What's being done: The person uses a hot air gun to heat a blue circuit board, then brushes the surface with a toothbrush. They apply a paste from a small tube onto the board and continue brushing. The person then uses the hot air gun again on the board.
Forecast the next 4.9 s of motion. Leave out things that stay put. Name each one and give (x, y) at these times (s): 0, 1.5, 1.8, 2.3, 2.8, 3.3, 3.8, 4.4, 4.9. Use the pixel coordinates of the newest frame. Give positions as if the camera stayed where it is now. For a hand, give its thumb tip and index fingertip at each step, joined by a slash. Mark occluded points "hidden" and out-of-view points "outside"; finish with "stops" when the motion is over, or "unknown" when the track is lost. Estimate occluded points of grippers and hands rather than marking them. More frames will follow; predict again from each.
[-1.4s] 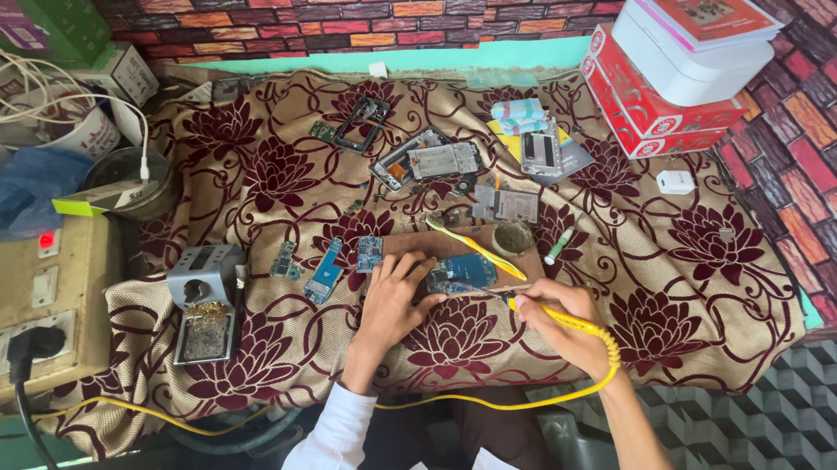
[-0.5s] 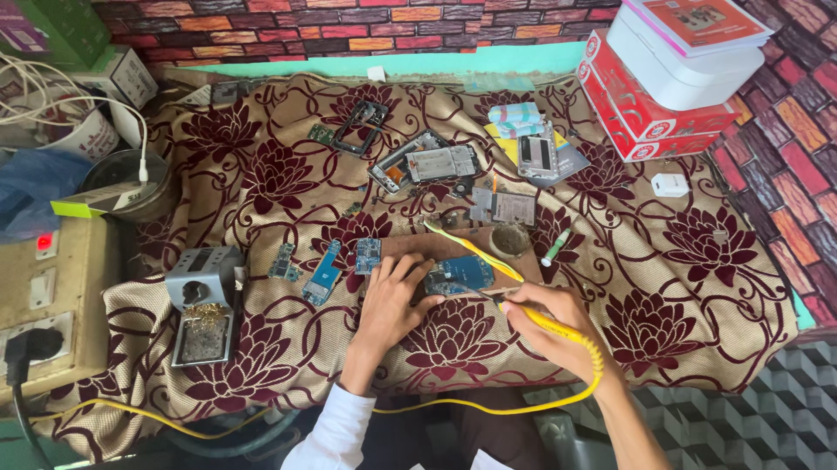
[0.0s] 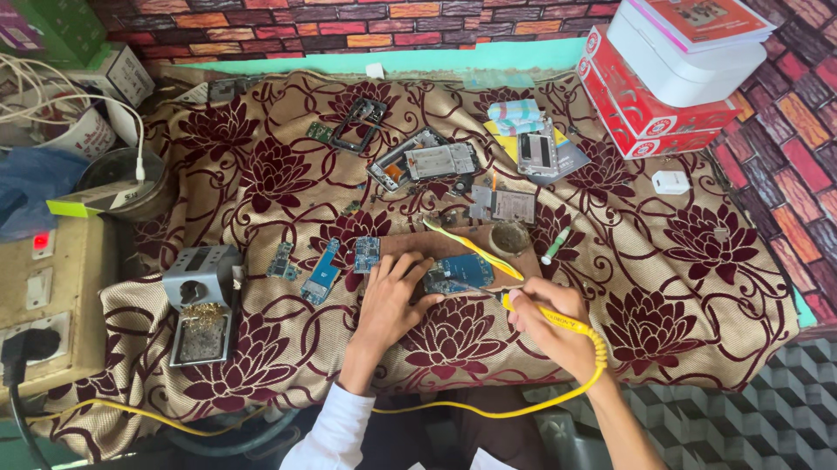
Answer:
yellow soldering iron: (526, 307) (526, 312) (533, 308) (530, 309) (540, 299) (562, 275) (582, 279) (569, 263) (570, 247)
right hand: (514, 298)/(515, 310) (515, 321)/(516, 309) (526, 306)/(523, 304) (523, 316)/(523, 305) (528, 297)/(524, 298) (555, 268)/(552, 272) (574, 272)/(570, 278) (558, 257)/(556, 267) (557, 242)/(558, 253)

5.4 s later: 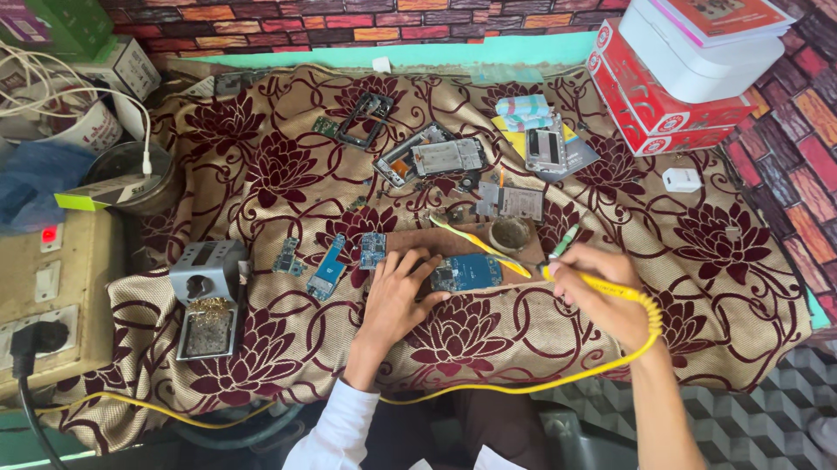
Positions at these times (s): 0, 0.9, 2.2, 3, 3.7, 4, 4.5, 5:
yellow soldering iron: (566, 277) (537, 292) (528, 307) (533, 318) (537, 313) (533, 311) (541, 325) (535, 324)
right hand: (555, 272)/(554, 278) (525, 288)/(528, 297) (518, 304)/(521, 314) (522, 315)/(524, 323) (527, 307)/(529, 317) (523, 307)/(525, 317) (533, 320)/(534, 328) (524, 320)/(525, 327)

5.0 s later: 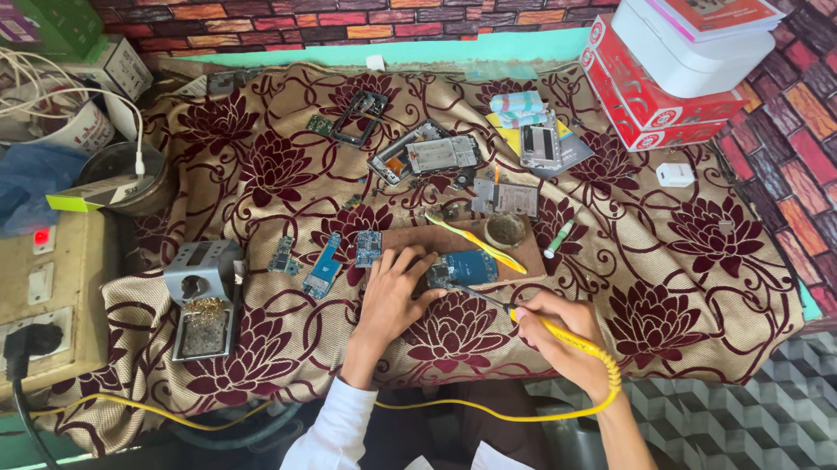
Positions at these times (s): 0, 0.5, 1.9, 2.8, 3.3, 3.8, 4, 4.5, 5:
yellow soldering iron: (530, 320) (517, 331) (528, 342) (524, 340) (525, 340) (524, 327) (526, 332) (515, 321) (516, 323)
right hand: (518, 317)/(519, 323) (508, 326)/(514, 339) (526, 337)/(519, 340) (522, 335)/(515, 337) (523, 335)/(517, 338) (522, 322)/(517, 328) (525, 325)/(520, 331) (511, 316)/(508, 318) (512, 318)/(508, 316)

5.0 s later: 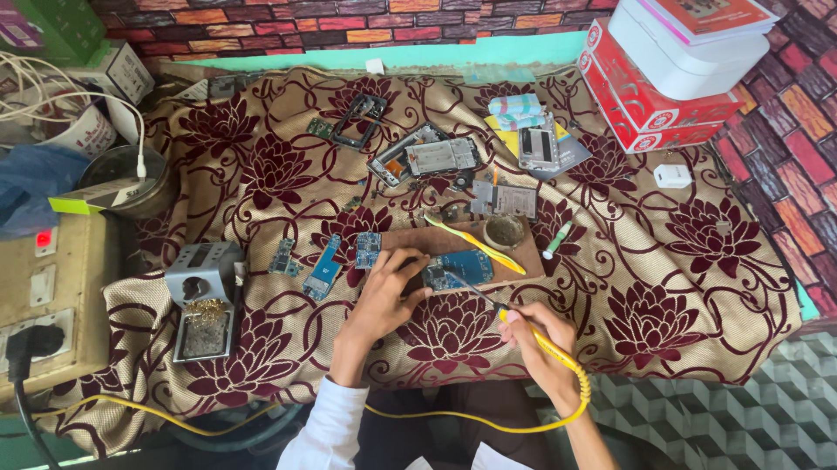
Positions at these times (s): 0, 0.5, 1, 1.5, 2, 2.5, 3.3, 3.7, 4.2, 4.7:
yellow soldering iron: (515, 322) (511, 316) (506, 316) (515, 319) (520, 316) (513, 318) (502, 333) (495, 344) (490, 338) (498, 351)
right hand: (512, 317)/(507, 315) (509, 312)/(504, 310) (502, 312)/(500, 313) (512, 314)/(508, 315) (518, 311)/(512, 308) (511, 315)/(507, 313) (497, 331)/(499, 322) (491, 342)/(495, 331) (486, 333)/(490, 326) (496, 349)/(497, 339)

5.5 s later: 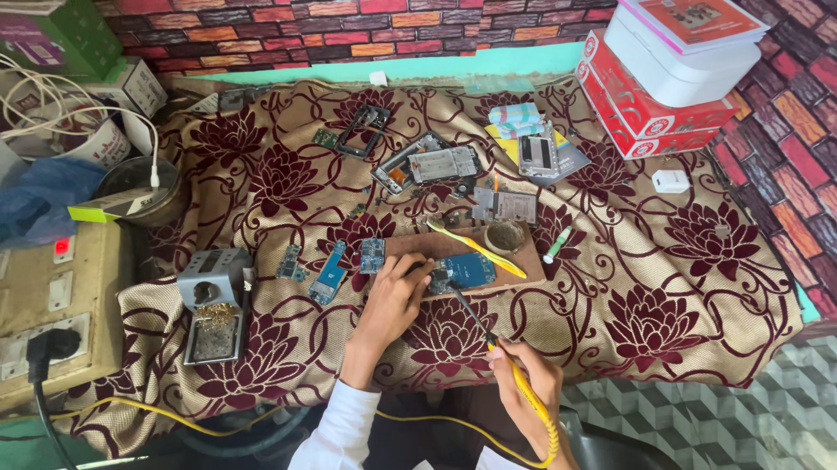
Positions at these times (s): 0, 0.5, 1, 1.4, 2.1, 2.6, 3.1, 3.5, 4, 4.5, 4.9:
yellow soldering iron: (501, 354) (492, 353) (483, 360) (489, 365) (504, 356) (495, 328) (489, 326) (497, 329) (500, 333) (504, 336) (557, 306)
left hand: (426, 282)/(433, 263) (426, 277)/(431, 263) (426, 275)/(430, 263) (426, 274)/(430, 263) (426, 275)/(430, 264) (437, 295)/(432, 264) stops
right hand: (497, 354)/(500, 342) (491, 351)/(494, 340) (479, 360)/(482, 347) (484, 362)/(488, 349) (502, 355)/(503, 342) (490, 326)/(490, 315) (485, 324)/(486, 314) (491, 326)/(494, 318) (494, 329)/(496, 321) (497, 332)/(498, 325) (556, 300)/(551, 296)

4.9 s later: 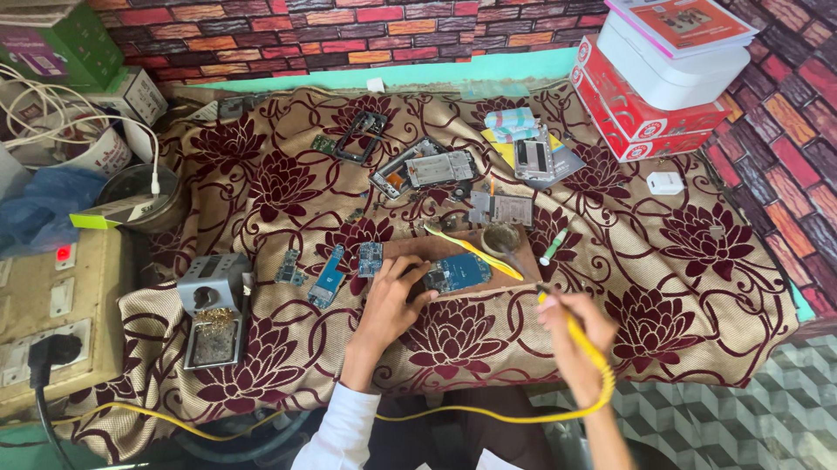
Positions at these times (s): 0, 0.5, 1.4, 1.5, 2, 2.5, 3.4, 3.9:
yellow soldering iron: (553, 308) (555, 272) (504, 304) (504, 305) (494, 302) (256, 323) (191, 335) (197, 310)
large blue circuit board: (458, 273) (458, 272) (457, 273) (456, 273) (449, 275) (449, 275) (449, 275) (441, 278)
left hand: (436, 296)/(429, 265) (437, 296)/(430, 266) (436, 296)/(429, 261) (435, 297)/(422, 244) (432, 289)/(419, 249) (276, 335)/(280, 336) (222, 389)/(244, 394) (320, 377)/(335, 380)
right hand: (553, 303)/(548, 299) (549, 266)/(548, 272) (497, 299)/(497, 302) (498, 301)/(501, 305) (488, 294)/(487, 287) (245, 322)/(252, 319) (200, 317)/(183, 308) (429, 289)/(425, 258)

